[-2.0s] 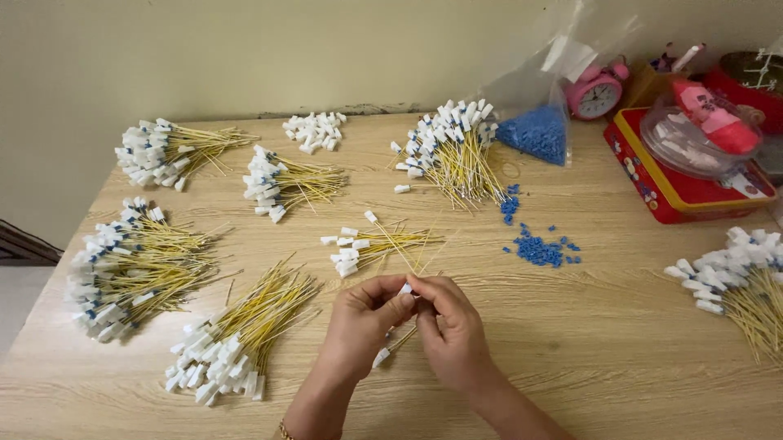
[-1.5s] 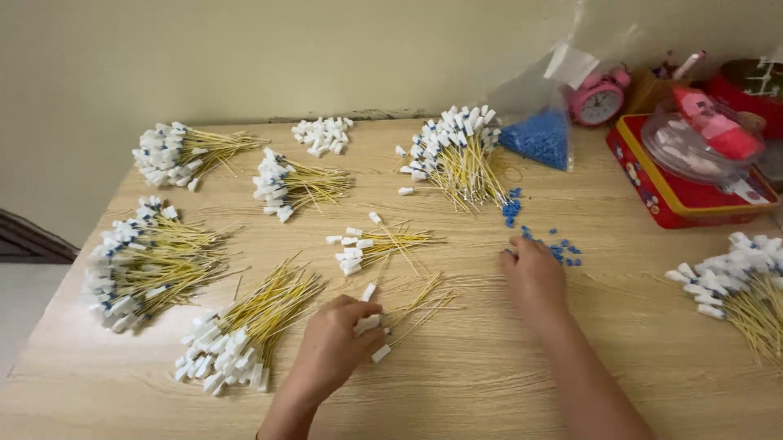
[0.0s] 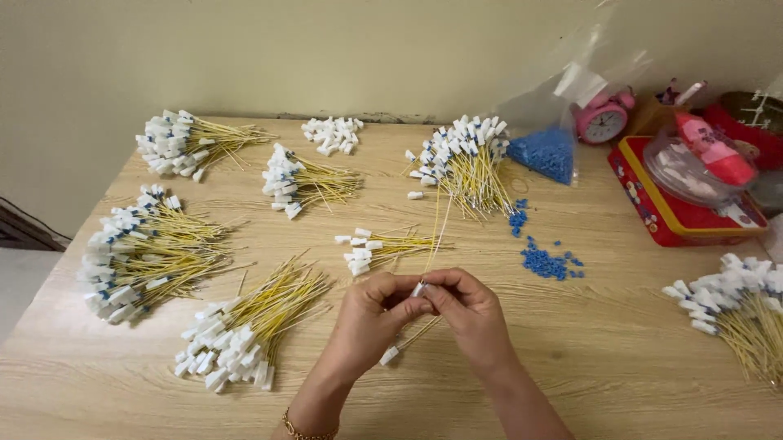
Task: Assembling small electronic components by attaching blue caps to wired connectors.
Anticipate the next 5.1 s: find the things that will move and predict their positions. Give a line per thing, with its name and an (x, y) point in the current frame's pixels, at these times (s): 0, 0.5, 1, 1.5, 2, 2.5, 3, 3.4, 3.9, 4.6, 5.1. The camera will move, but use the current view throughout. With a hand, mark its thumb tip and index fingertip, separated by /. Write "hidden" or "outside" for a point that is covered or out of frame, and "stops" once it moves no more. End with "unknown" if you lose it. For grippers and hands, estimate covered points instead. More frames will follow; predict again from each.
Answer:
yellow wires with white connector: (432, 254) (449, 257) (453, 266) (443, 270) (416, 310) hidden hidden hidden hidden hidden hidden
yellow wires with white connector: hidden hidden hidden hidden hidden hidden hidden hidden (407, 257) (451, 252) (442, 262)
left hand: (426, 302)/(427, 284) (447, 308)/(451, 284) (439, 306)/(446, 291) (422, 299)/(431, 290) (400, 331)/(403, 308) (380, 280)/(370, 274) (363, 232)/(369, 225) (363, 234)/(369, 228) (396, 261)/(401, 250) (415, 291)/(425, 276) (421, 293)/(431, 280)
right hand: (434, 289)/(427, 280) (450, 291)/(443, 281) (452, 301)/(443, 287) (437, 305)/(429, 284) (526, 233)/(534, 232) (526, 228)/(531, 234) (471, 276)/(465, 268) (453, 276)/(447, 268) (433, 277)/(427, 271) (437, 281)/(431, 279) (436, 285)/(432, 272)

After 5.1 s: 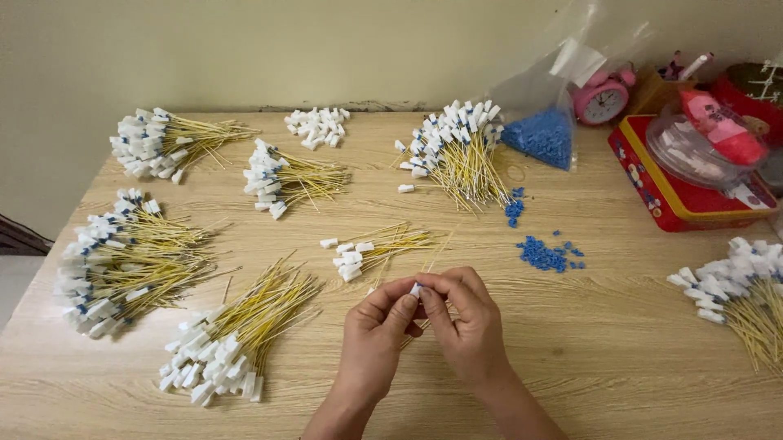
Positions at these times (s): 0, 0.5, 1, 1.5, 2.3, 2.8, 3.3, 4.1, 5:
yellow wires with white connector: hidden hidden hidden hidden (314, 215) (430, 246) (432, 257) hidden hidden
small blue cap: hidden hidden hidden hidden (513, 249) (417, 279) hidden hidden hidden
left hand: (411, 299)/(421, 284) (406, 292)/(414, 280) (411, 295)/(418, 285) (364, 284)/(369, 275) (333, 239)/(331, 234) (414, 297)/(422, 279) (414, 298)/(421, 281) (362, 253)/(362, 241) (408, 280)/(411, 259)
right hand: (425, 292)/(420, 278) (423, 298)/(414, 277) (429, 304)/(418, 282) (563, 232)/(563, 227) (509, 259)/(511, 245) (422, 282)/(415, 273) (423, 301)/(410, 279) (518, 245)/(523, 240) (437, 273)/(433, 262)

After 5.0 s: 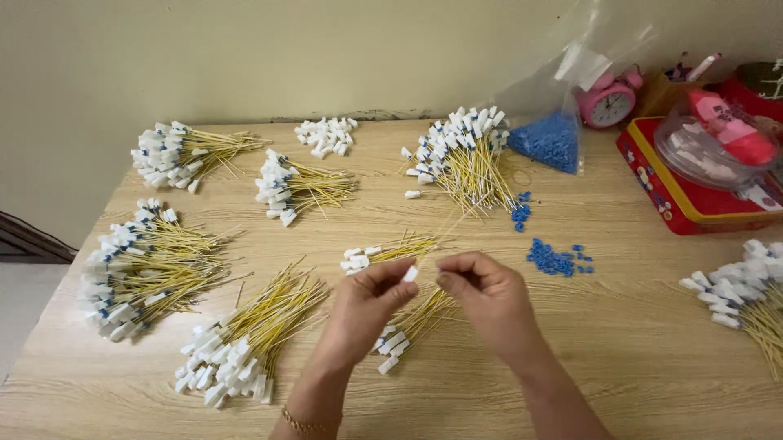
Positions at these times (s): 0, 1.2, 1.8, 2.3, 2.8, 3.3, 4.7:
yellow wires with white connector: (431, 248) (428, 311) (433, 349) stops
yellow wires with white connector: hidden hidden hidden hidden (384, 261) (446, 265) (429, 300)
left hand: (414, 286)/(416, 265) (409, 335)/(409, 311) (370, 288)/(362, 282) (363, 272)/(358, 266) (366, 277)/(365, 272) (429, 316)/(431, 294) (411, 318)/(415, 302)
right hand: (442, 280)/(439, 268) (512, 263)/(513, 251) (522, 259)/(532, 258) (521, 262)/(532, 263) (508, 259)/(514, 264) (436, 297)/(434, 290) (457, 302)/(448, 285)

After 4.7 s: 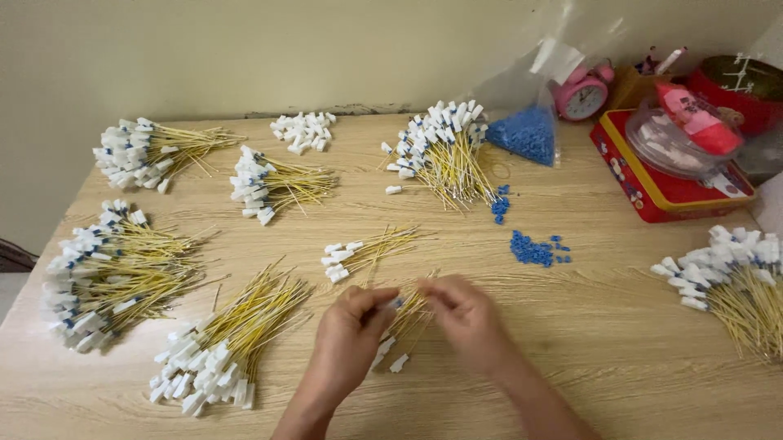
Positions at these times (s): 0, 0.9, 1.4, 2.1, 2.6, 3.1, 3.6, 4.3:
yellow wires with white connector: (372, 271) (373, 278) (352, 274) (398, 259) (403, 265) (406, 269) (399, 309) hidden
left hand: (392, 312)/(396, 296) (365, 306)/(354, 295) (357, 286)/(348, 284) (390, 301)/(389, 288) (403, 310)/(402, 295) (401, 308)/(401, 291) (384, 331)/(378, 309) (338, 263)/(336, 252)
right hand: (437, 294)/(428, 278) (499, 262)/(504, 255) (476, 259)/(480, 256) (399, 293)/(394, 285) (410, 297)/(402, 288) (413, 303)/(399, 289) (473, 271)/(473, 262) (491, 257)/(501, 257)

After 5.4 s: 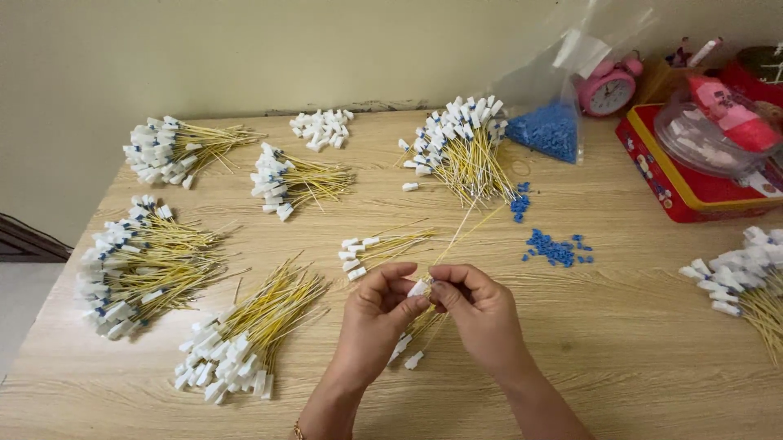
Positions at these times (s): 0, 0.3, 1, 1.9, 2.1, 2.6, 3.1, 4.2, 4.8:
yellow wires with white connector: hidden hidden hidden hidden hidden (419, 229) (440, 253) (410, 292) (410, 292)
left hand: (423, 298)/(417, 276) (428, 305)/(428, 285) (426, 304)/(428, 288) (370, 245)/(371, 240) (373, 244)/(371, 241) (399, 261)/(397, 243) (429, 291)/(423, 275) (393, 308)/(387, 285) (357, 237)/(352, 238)
right hand: (438, 286)/(430, 275) (434, 290)/(427, 282) (437, 303)/(423, 287) (523, 260)/(527, 258) (520, 263)/(527, 262) (448, 273)/(443, 262) (430, 283)/(422, 274) (525, 254)/(537, 249) (504, 258)/(504, 254)

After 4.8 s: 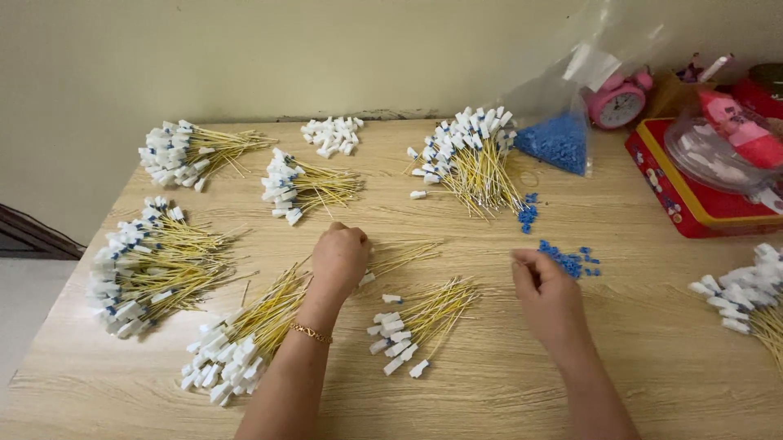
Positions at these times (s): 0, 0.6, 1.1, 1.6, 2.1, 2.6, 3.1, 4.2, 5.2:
yellow wires with white connector: (383, 246) (374, 257) (429, 253) (435, 259) (454, 269) hidden hidden hidden hidden
yellow wires with white connector: hidden hidden hidden hidden hidden hidden (384, 256) (442, 247) (457, 256)
left hand: (367, 241)/(361, 242) (381, 255)/(387, 243) (428, 298)/(429, 282) (434, 307)/(438, 286) (430, 306)/(435, 286) (371, 273)/(371, 260) (365, 265)/(367, 257) (427, 294)/(436, 282) (429, 291)/(433, 276)
right hand: (514, 267)/(515, 262) (456, 286)/(448, 275) (435, 290)/(429, 283) (441, 293)/(429, 282) (452, 304)/(438, 284) (541, 265)/(538, 254) (518, 273)/(518, 267) (441, 285)/(436, 276) (447, 303)/(437, 277)

